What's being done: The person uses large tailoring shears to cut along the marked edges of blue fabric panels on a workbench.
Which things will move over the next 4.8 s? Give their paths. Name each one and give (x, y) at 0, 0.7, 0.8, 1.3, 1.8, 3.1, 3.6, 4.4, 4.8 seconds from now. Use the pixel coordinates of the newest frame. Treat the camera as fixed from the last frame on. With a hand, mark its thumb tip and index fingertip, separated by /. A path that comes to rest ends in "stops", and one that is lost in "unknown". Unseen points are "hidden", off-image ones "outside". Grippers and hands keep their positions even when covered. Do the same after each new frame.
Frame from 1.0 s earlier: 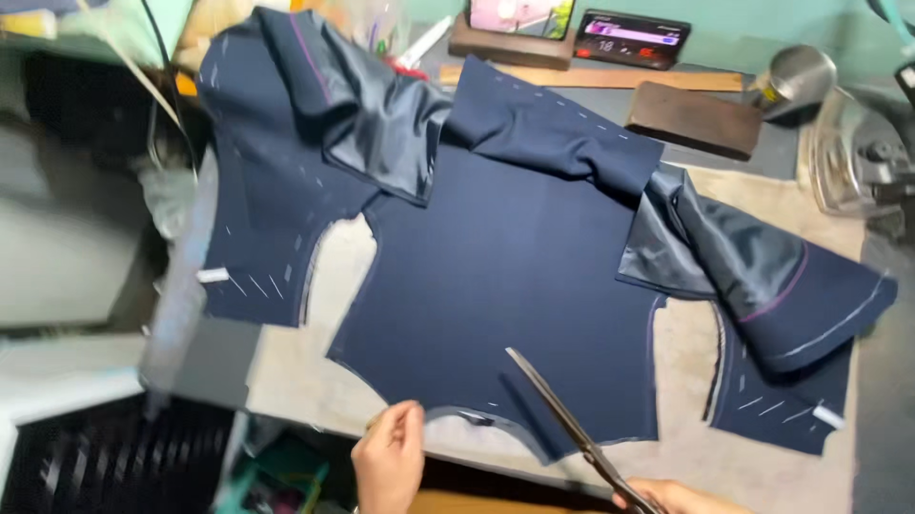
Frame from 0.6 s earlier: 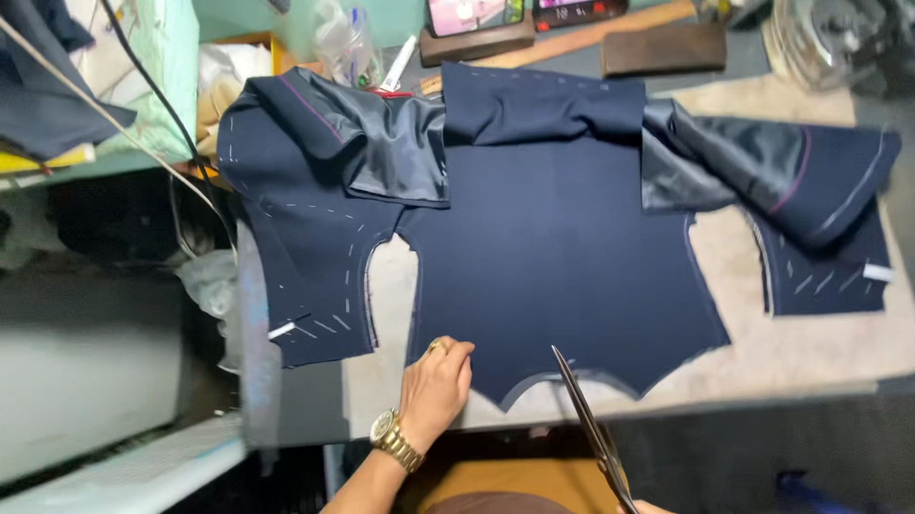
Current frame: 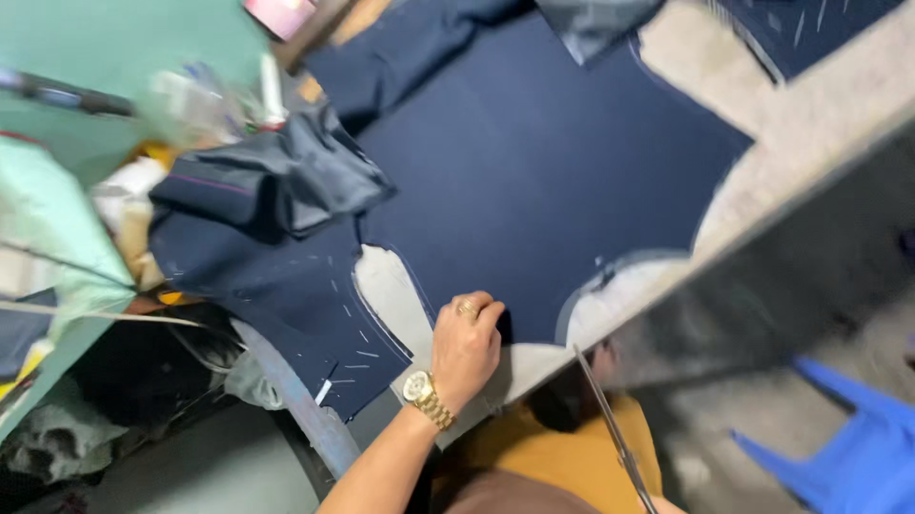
large tailoring shears: (623, 453) (573, 478) (569, 469) (553, 452) (552, 452) (541, 435) (537, 427) (525, 404) (518, 398)
right hand: (757, 416)/(794, 352) outside (556, 512)/outside (522, 492)/(526, 491) (518, 492)/(522, 494) (501, 471)/(505, 474) (493, 457)/(503, 458) (477, 428)/(485, 434) (469, 420)/(475, 426)

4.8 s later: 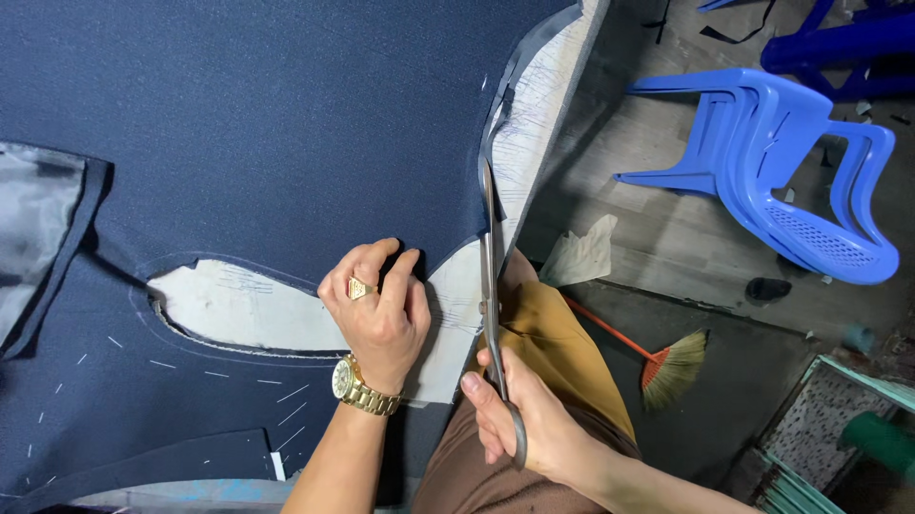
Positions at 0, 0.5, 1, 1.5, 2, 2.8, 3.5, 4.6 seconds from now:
large tailoring shears: (492, 311) (476, 301) (469, 288) (460, 281) (460, 268) (692, 270) (767, 167) outside
left hand: (398, 270)/(417, 254) (398, 269)/(418, 253) (402, 270)/(418, 252) (402, 269)/(418, 252) (401, 266)/(418, 250) (387, 275)/(405, 258) (565, 250)/(579, 233) (550, 229)/(529, 217)
right hand: (464, 376)/(470, 370) (443, 362)/(450, 363) (430, 346)/(438, 347) (416, 340)/(424, 346) (411, 323)/(421, 337) (686, 270)/(658, 305) (719, 195)/(726, 221) outside

